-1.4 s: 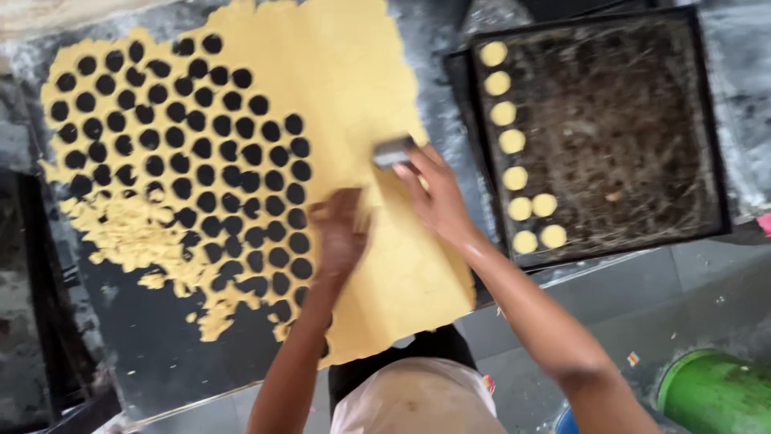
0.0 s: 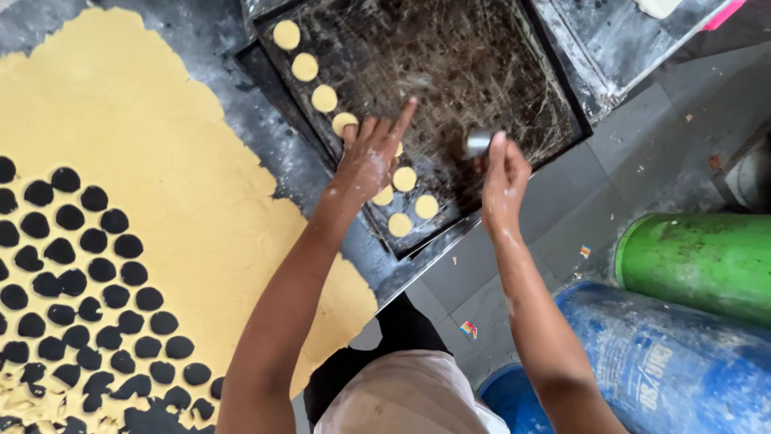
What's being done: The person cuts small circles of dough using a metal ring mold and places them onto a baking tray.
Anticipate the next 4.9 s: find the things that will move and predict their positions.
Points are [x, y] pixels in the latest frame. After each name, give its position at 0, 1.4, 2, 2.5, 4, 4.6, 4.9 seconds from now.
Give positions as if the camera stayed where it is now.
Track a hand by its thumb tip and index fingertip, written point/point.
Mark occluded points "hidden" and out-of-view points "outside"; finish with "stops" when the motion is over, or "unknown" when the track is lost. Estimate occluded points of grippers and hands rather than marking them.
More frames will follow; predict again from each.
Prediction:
metal ring mold: [479, 143] outside [335, 131] [464, 118] [320, 62] outside outside
small yellow dough circle: hidden hidden [328, 138] [387, 102] hidden [373, 102] [373, 102]
left hand: [394, 157]/[410, 98] [74, 327]/[8, 320] [193, 258]/[144, 236] [379, 111]/[411, 54] [90, 291]/[26, 281] [68, 295]/[13, 273] [68, 296]/[18, 274]
right hand: [501, 140]/[478, 152] [13, 173]/outside [352, 112]/[347, 131] [488, 108]/[472, 120] [338, 50]/[338, 70] [5, 133]/outside outside

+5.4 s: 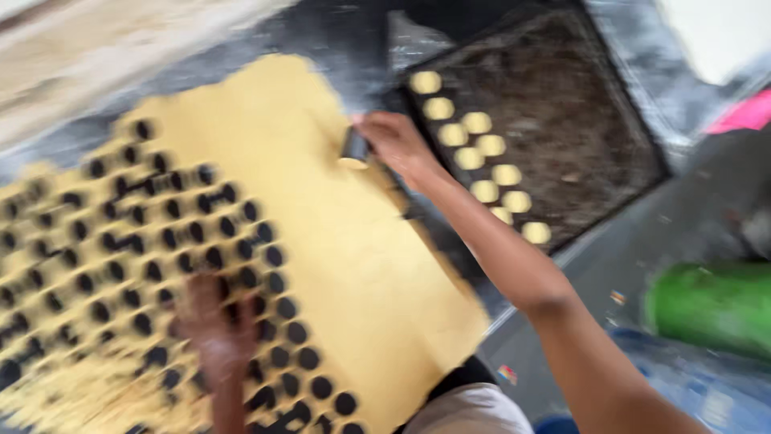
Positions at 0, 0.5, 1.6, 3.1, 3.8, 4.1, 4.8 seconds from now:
metal ring mold: [355, 146] [549, 89] [203, 155] [268, 142] [317, 164] [527, 174] [493, 310]
small yellow dough circle: [352, 163] [483, 86] stops
small yellow dough circle: hidden hidden hidden hidden [317, 168] [512, 187] [566, 187]
left hand: [248, 290]/[212, 269] [464, 101]/[499, 46] [236, 301]/[190, 286] [259, 281]/[215, 263] [293, 313]/[252, 287] [352, 360]/[310, 331] [381, 385]/[347, 355]
right hand: [360, 125]/[359, 138] [573, 80]/[552, 98] [203, 145]/[203, 148] [287, 151]/[281, 143] [305, 142]/[308, 154] [535, 151]/[534, 173] [517, 317]/[508, 319]

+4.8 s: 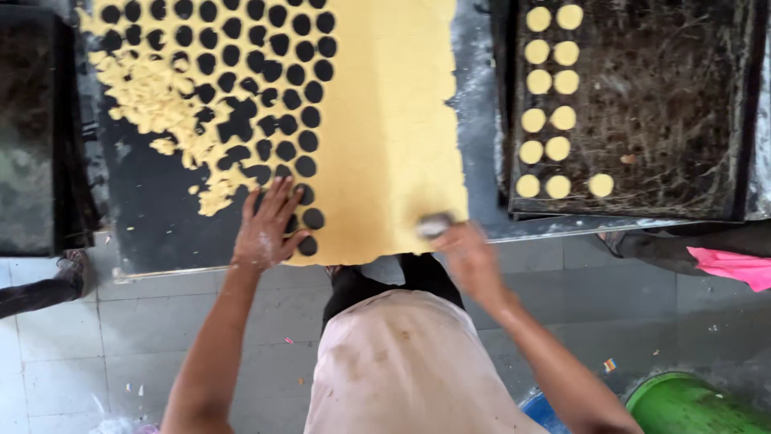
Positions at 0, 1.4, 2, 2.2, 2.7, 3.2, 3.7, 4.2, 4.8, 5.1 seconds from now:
metal ring mold: [434, 225] [673, 148] [459, 204] [326, 222] [366, 198] [644, 108] [346, 199] [356, 178] [655, 81] [410, 168]
small yellow dough circle: hidden hidden hidden hidden [365, 198] [606, 101] stops
small yellow dough circle: hidden hidden hidden hidden hidden hidden hidden [355, 186] [604, 64] [604, 64]
left hand: [309, 233]/[298, 188] [312, 204]/[289, 172] [288, 211]/[267, 183] [281, 224]/[255, 196] [281, 218]/[257, 188] [302, 223]/[273, 187] [297, 226]/[261, 192] [288, 222]/[257, 191] [296, 220]/[266, 189] [291, 206]/[259, 171]
right hand: [451, 246]/[441, 241] [691, 153]/[662, 158] [470, 219]/[472, 214] [343, 246]/[336, 234] [375, 176]/[375, 198] [687, 103]/[673, 107] [365, 221]/[354, 208] [356, 157]/[370, 178] [670, 69]/[659, 82] [421, 183]/[423, 177]

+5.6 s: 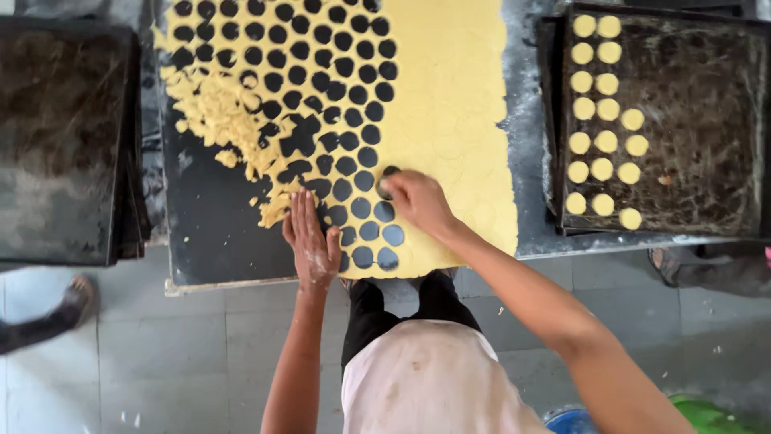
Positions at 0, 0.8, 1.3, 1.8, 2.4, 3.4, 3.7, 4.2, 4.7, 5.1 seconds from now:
metal ring mold: [389, 182] [667, 98] [542, 156] [380, 159] [414, 139] [379, 122] [361, 118] [632, 2] [458, 93] [364, 92]
small yellow dough circle: hidden hidden hidden hidden [405, 148] [618, 34] stops
yellow dough scraps: [352, 247] [373, 232] [355, 203] [267, 132] [257, 112] stops
left hand: [333, 223]/[305, 192] [385, 266]/[371, 215] [367, 233]/[380, 203] [297, 179]/[285, 160] [324, 181]/[311, 156] [308, 151]/[296, 134] [308, 146]/[291, 129] [312, 135]/[297, 119] [321, 146]/[305, 123] [319, 140]/[297, 116]
right hand: [389, 185]/[391, 187] [698, 94]/[673, 112] [570, 143]/[557, 167] [390, 180]/[383, 168] [426, 116]/[422, 141] [394, 144]/[387, 133] [365, 129]/[357, 128] [664, 3]/[631, 24] [474, 98]/[468, 96] [370, 102]/[361, 100]

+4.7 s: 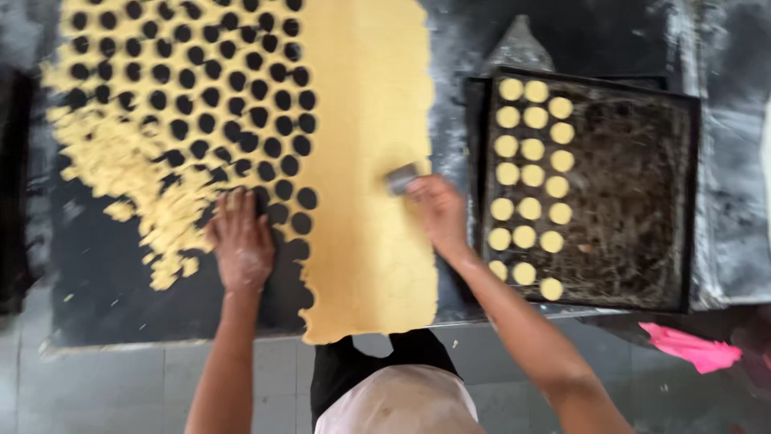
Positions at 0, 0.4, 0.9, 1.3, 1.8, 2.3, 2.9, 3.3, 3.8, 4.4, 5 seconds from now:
metal ring mold: [401, 180] [307, 168] [510, 230] [639, 286] [635, 298] [396, 198] [332, 158] [591, 246] [439, 195] [331, 110] [624, 211]
small yellow dough circle: [551, 288] [551, 288] [551, 288] [551, 288] [556, 267] [544, 262] stops
small yellow dough circle: [552, 241] [552, 241] [552, 241] [552, 241] [550, 228] [545, 224] stops
small yellow dough circle: hidden hidden [491, 228] [578, 262] stops
small yellow dough circle: hidden hidden hidden hidden hidden hidden hidden hidden hidden [328, 120] [577, 197]
left hand: [262, 218]/[246, 193] [258, 215]/[235, 189] [234, 200]/[201, 174] [475, 257]/[495, 223] [539, 273]/[592, 247] [290, 237]/[258, 216] [252, 242]/[209, 221] [257, 219]/[209, 195] [261, 232]/[217, 210] [256, 227]/[217, 204] [245, 217]/[198, 193]
right hand: [416, 186]/[411, 182] [313, 178]/[304, 175] [534, 227]/[522, 229] [664, 298]/[632, 285] [662, 307]/[631, 300] [408, 217]/[404, 206] [335, 138]/[335, 144] [620, 245]/[593, 258] [441, 207]/[444, 203] [333, 92]/[339, 110] [644, 210]/[630, 211]

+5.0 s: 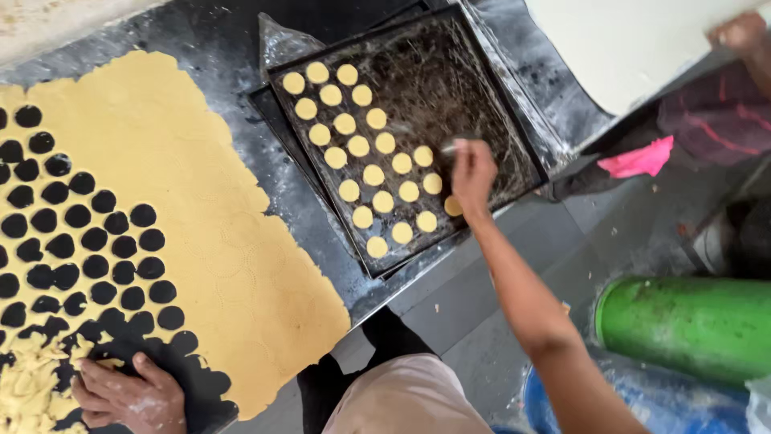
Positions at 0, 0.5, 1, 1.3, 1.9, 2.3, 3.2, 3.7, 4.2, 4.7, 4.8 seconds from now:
metal ring mold: [451, 151] [125, 216] [171, 195] [376, 159] [187, 206] [85, 176] [361, 107] [55, 160] [206, 184] [412, 195] [428, 197]
small yellow dough circle: hidden hidden hidden [373, 168] [402, 131] stops
small yellow dough circle: hidden hidden hidden hidden hidden hidden hidden hidden [43, 222] [108, 181] [122, 172]
left hand: [142, 357]/[82, 365] [145, 363]/[90, 372] [148, 350]/[90, 358] [122, 350]/[65, 360] [147, 350]/[90, 356] [139, 357]/[85, 362] [122, 352]/[58, 362] [143, 361]/[83, 367] [106, 372]/[49, 375] [114, 188]/[90, 180] [138, 173]/[115, 169]
right hand: [461, 142]/[456, 147] [151, 228]/[134, 218] [157, 176]/[177, 190] [387, 142]/[380, 152] [201, 213]/[200, 207] [100, 183]/[92, 187] [378, 102]/[381, 124] [74, 171]/[49, 171] [195, 161]/[212, 185] [424, 170]/[415, 192] [446, 173]/[434, 192]

